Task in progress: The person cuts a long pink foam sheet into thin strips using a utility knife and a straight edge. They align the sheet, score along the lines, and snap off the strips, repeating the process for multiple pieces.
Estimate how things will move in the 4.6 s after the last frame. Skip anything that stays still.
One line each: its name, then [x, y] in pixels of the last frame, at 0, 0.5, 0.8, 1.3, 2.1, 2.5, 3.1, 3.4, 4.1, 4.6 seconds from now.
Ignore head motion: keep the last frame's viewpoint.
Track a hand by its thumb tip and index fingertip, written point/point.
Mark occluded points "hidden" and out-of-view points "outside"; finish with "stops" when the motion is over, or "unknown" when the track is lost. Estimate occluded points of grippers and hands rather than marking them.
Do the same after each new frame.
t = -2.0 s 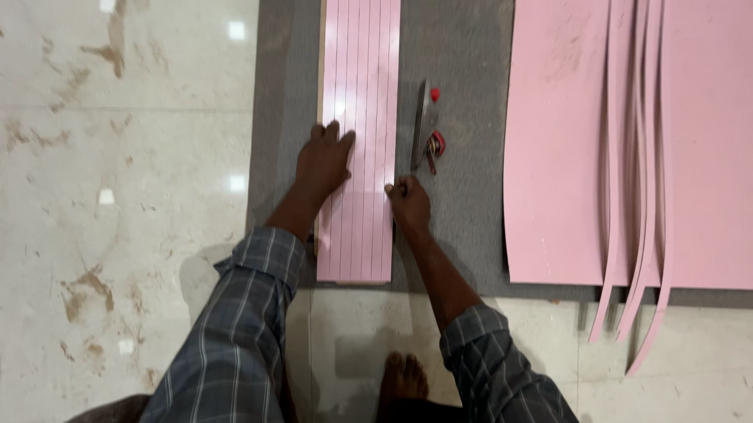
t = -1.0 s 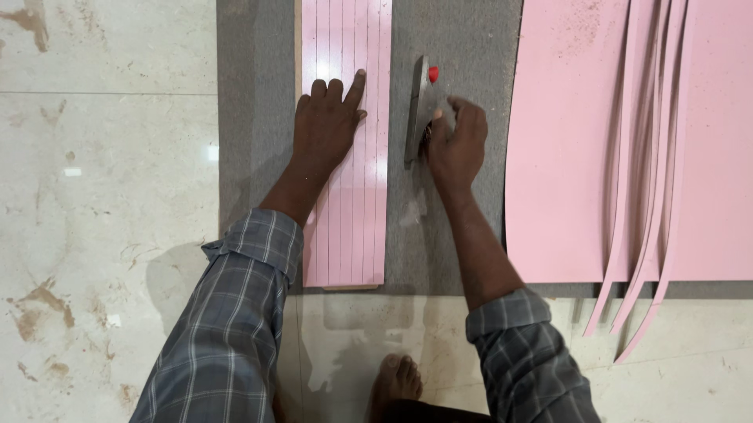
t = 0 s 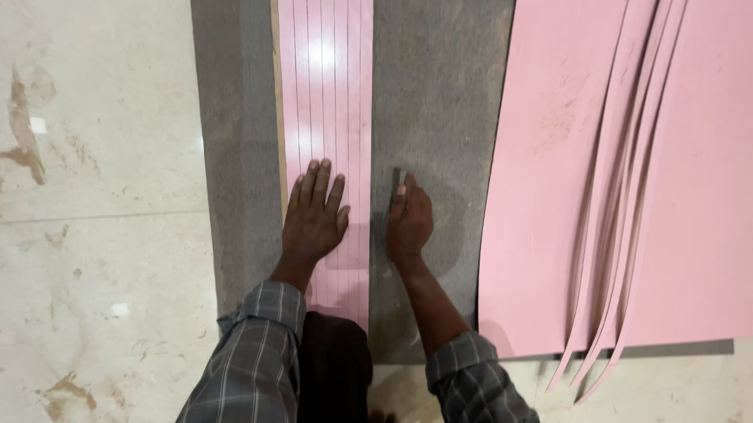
metal hand plane with red knob: [399, 211] [398, 209] [398, 210] [378, 320] [375, 309] [376, 169] [378, 261] [384, 43] [389, 37] [381, 232]
left hand: [348, 208]/[341, 177] [350, 204]/[342, 171] [353, 199]/[341, 161] [353, 193]/[344, 158] [351, 188]/[344, 154] [352, 192]/[344, 156] [344, 122]/[331, 82] stops
right hand: [401, 191]/[410, 178] [401, 189]/[408, 175] [399, 192]/[404, 177] [378, 298]/[380, 286] [373, 280]/[372, 280] [379, 139]/[383, 126] [377, 232]/[382, 220] [384, 12]/[381, 13] [387, 2]/[385, 5] [380, 194]/[383, 185]

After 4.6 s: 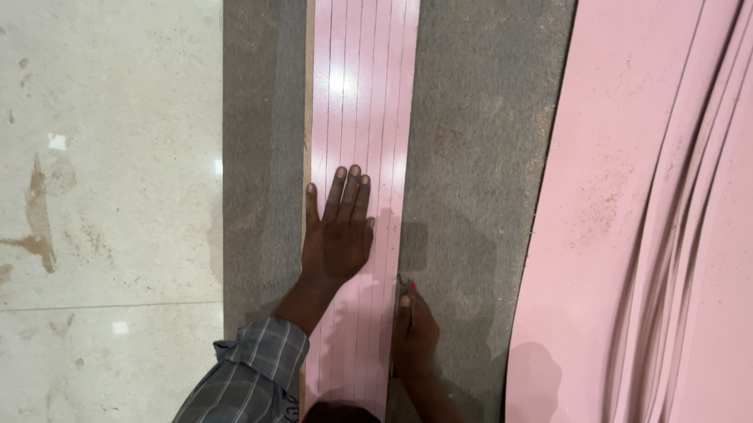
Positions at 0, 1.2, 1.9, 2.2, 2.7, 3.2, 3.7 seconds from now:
metal hand plane with red knob: [402, 323] [424, 69] outside [421, 170] [431, 6] [422, 149] [429, 74]
left hand: [372, 222]/[363, 181] [375, 85]/[378, 44] [380, 31]/outside [381, 30]/outside [380, 31]/outside [376, 31]/outside [380, 30]/outside
right hand: [406, 293]/[409, 276] [434, 23]/[431, 22] outside [423, 137]/[430, 125] outside [424, 118]/[427, 113] [435, 30]/[439, 29]

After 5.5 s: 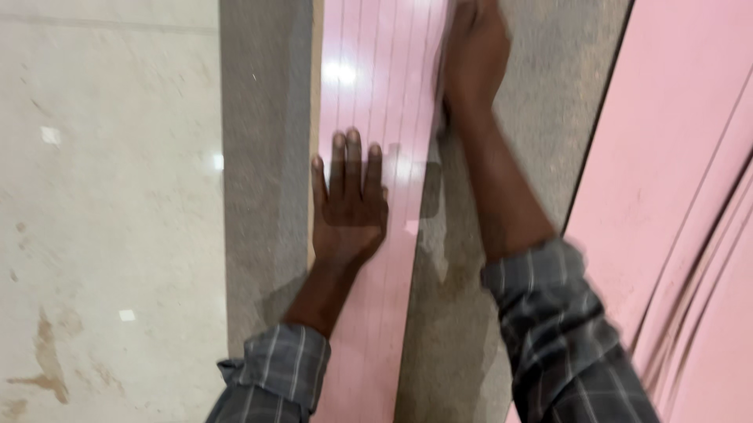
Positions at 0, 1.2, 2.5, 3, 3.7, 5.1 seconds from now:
metal hand plane with red knob: [456, 61] [462, 28] [450, 94] outside [453, 15] outside
left hand: [384, 187]/[370, 145] [380, 198]/[375, 152] [381, 184]/[378, 142] [380, 184]/[372, 147] [381, 196]/[377, 150] outside
right hand: [469, 3]/[463, 17] outside [464, 67]/[460, 70] outside/[401, 408] outside outside

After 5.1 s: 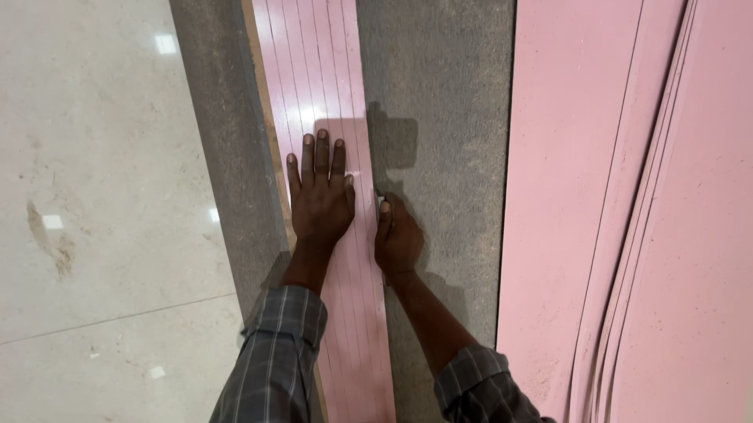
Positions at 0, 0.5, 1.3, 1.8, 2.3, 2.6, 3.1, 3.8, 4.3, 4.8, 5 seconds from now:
metal hand plane with red knob: [385, 235] [384, 233] [381, 140] [393, 294] [377, 60] [394, 292] [387, 170] outside [381, 70] [377, 67] [396, 276]
left hand: [347, 180]/[338, 146] [346, 172]/[339, 139] [339, 166]/[333, 126] [340, 173]/[337, 130] [340, 169]/[338, 127] [342, 172]/[338, 130] [345, 174]/[341, 129] [345, 171]/[341, 130] [342, 168]/[340, 129] [342, 167]/[341, 127] [336, 161]/[339, 129]
right hand: [386, 205]/[385, 195] [383, 206]/[383, 195] [379, 109]/[380, 100] [390, 256]/[391, 243] [376, 51]/[377, 39] [392, 244]/[392, 231] unknown

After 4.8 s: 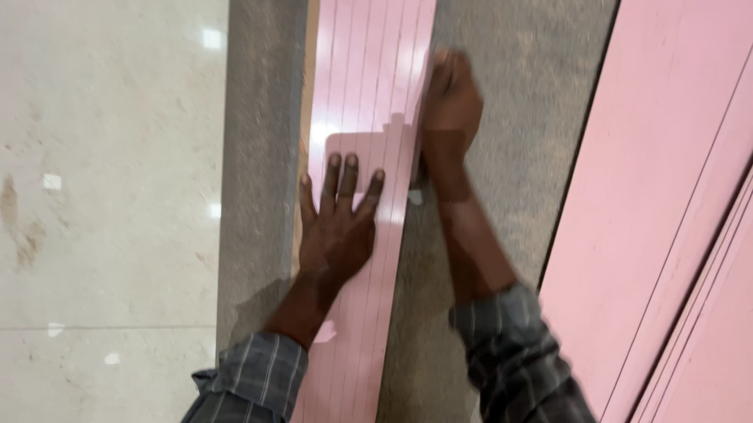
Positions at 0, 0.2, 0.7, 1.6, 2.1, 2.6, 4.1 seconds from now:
metal hand plane with red knob: [432, 115] [397, 345] [402, 310] [445, 17] [444, 35] [445, 6] outside
left hand: [368, 213]/[380, 172] [364, 206]/[378, 174] [364, 213]/[377, 175] [370, 217]/[378, 173] [368, 155]/[380, 113] outside outside
right hand: [445, 64]/[441, 79] [401, 324]/[398, 315] [415, 275]/[414, 277] outside outside outside outside

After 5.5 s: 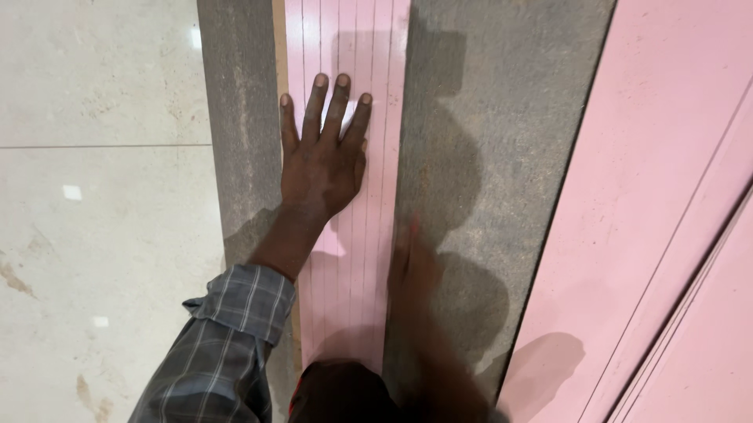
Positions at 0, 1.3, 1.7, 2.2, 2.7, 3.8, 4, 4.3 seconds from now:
metal hand plane with red knob: [402, 268] outside [417, 123] [424, 59] outside [420, 97] [422, 80] outside
left hand: [363, 141]/[370, 95] [364, 100]/[367, 44] outside outside outside outside outside outside
right hand: [404, 232]/[410, 214] outside [421, 68]/[427, 62] [430, 2]/outside outside [425, 47]/[429, 43] [425, 31]/[430, 28] outside

